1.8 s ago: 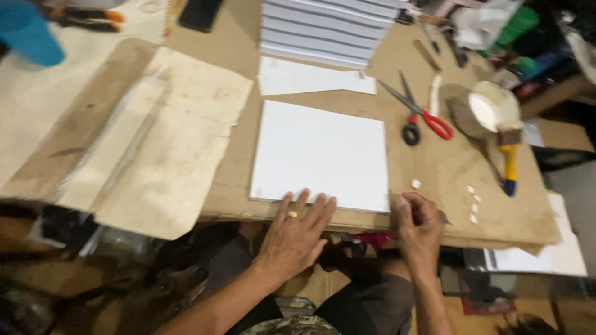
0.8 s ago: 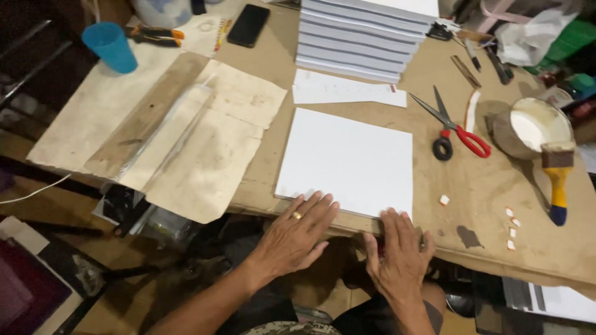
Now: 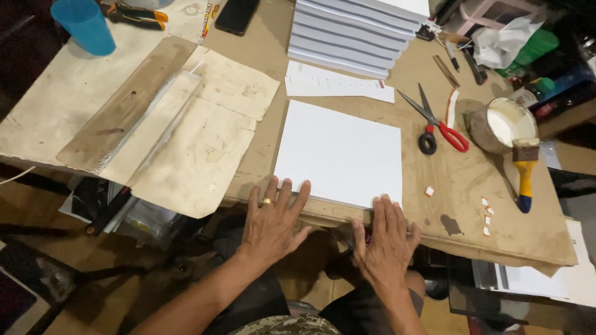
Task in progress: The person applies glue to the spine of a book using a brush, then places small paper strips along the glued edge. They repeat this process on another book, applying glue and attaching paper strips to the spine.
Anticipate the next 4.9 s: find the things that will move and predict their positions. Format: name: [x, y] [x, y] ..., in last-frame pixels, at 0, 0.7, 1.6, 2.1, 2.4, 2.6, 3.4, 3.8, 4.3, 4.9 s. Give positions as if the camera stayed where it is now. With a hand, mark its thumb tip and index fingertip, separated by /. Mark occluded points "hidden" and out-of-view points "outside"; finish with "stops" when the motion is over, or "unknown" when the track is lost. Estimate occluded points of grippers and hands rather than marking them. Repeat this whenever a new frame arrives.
left hand: [311, 227]/[307, 184] [307, 232]/[305, 182] [307, 230]/[303, 183] [305, 229]/[303, 183] [308, 228]/[299, 177] [307, 228]/[300, 178] [305, 229]/[301, 179] [305, 228]/[302, 179] [304, 227]/[301, 179] [287, 215]/[284, 163]
right hand: [356, 222]/[376, 199] [384, 225]/[387, 199] [380, 221]/[379, 205] [388, 222]/[387, 205] [386, 222]/[389, 205] [379, 222]/[383, 206] [378, 221]/[383, 208] [374, 223]/[386, 199] [379, 229]/[397, 199] [348, 221]/[367, 189]

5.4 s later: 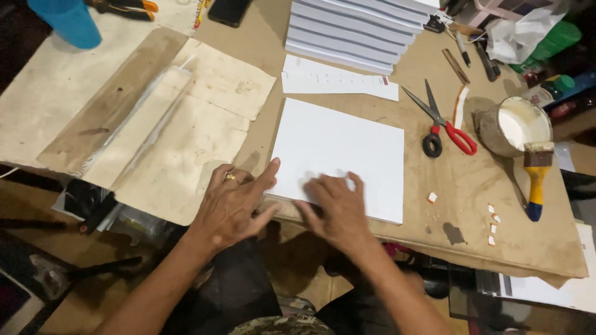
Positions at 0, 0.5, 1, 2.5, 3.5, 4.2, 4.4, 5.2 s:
plain white book block: [339, 160] [339, 160] [336, 159] [417, 267] [434, 253] outside [574, 311] [551, 274]
left hand: [271, 204]/[280, 165] [268, 198]/[278, 168] [274, 200]/[287, 161] [274, 239]/[271, 158] [393, 210]/[395, 173] [332, 205]/[333, 162] [322, 206]/[326, 166] [323, 209]/[317, 179]
right hand: [297, 205]/[303, 189] [389, 228]/[380, 203] [359, 128]/[361, 109] outside/[521, 311] [467, 301]/[468, 296] outside outside [544, 294]/[565, 309]

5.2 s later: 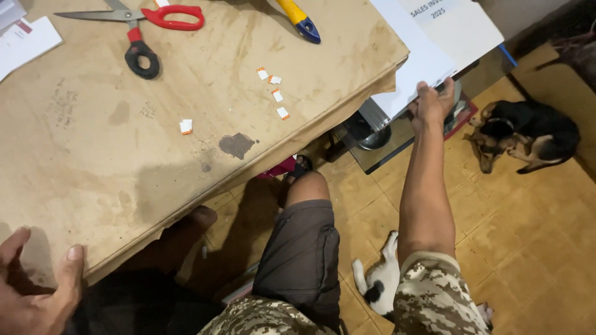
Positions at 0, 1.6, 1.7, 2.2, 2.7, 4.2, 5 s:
white book block marked ORIG: outside outside outside outside outside outside [14, 250]
left hand: [75, 250]/[27, 233] [52, 287]/[45, 275] [37, 311]/[30, 302] outside outside unknown

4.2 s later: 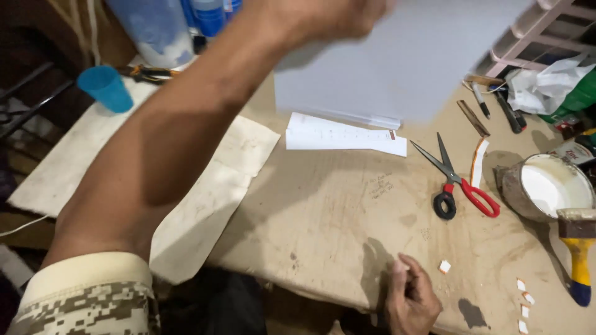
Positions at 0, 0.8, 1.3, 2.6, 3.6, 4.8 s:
white book block marked ORIG: [391, 61] [321, 252] [325, 251] [325, 251] [336, 250] [334, 246]
paintbrush with yellow and blue handle: [578, 249] [578, 249] [578, 249] [578, 249] [584, 245] outside
left hand: [378, 23]/[373, 18] [307, 334]/[315, 286] [236, 246]/[205, 178] unknown
right hand: [401, 264]/[403, 256] [447, 279]/[437, 276] [411, 260]/[422, 252] [408, 286]/[415, 273] outside/[569, 250] outside

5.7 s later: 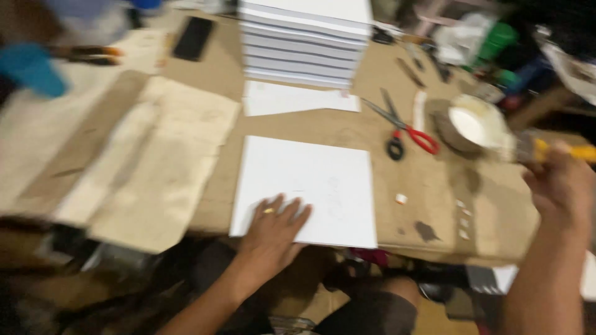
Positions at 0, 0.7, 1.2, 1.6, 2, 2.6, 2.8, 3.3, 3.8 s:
white book block marked ORIG: [305, 191] [311, 200] [310, 191] [307, 193] [308, 194] [307, 197] [310, 200] [320, 204] [318, 206]
paintbrush with yellow and blue handle: [549, 151] [453, 255] [394, 329] [344, 311] [391, 315] [445, 317] [415, 322] outside outside
left hand: [300, 245]/[310, 208] [291, 241]/[298, 236] [297, 236]/[296, 231] [295, 237]/[295, 232] [291, 237]/[298, 228] [277, 240]/[298, 227] [238, 251]/[262, 217] [260, 250]/[279, 233] [265, 256]/[276, 238]
right hand: [549, 144]/[545, 144] [461, 245]/[465, 230] [387, 318]/[396, 311] [340, 294]/[347, 285] [385, 300]/[391, 293] [440, 300]/[446, 297] [418, 317]/[428, 304] [364, 316]/[370, 306] [290, 330]/[292, 318]

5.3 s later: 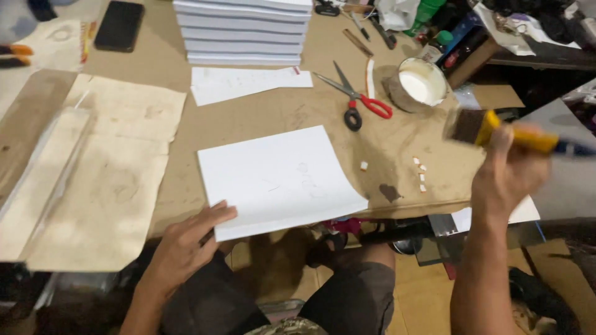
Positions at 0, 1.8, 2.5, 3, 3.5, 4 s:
paintbrush with yellow and blue handle: [508, 136] [314, 263] [373, 239] [296, 272] [354, 243] [342, 256]
right hand: [500, 127]/[499, 132] [318, 271]/[320, 262] [367, 242]/[370, 236] [298, 289]/[296, 273] [348, 247]/[349, 240] [346, 258]/[343, 251]

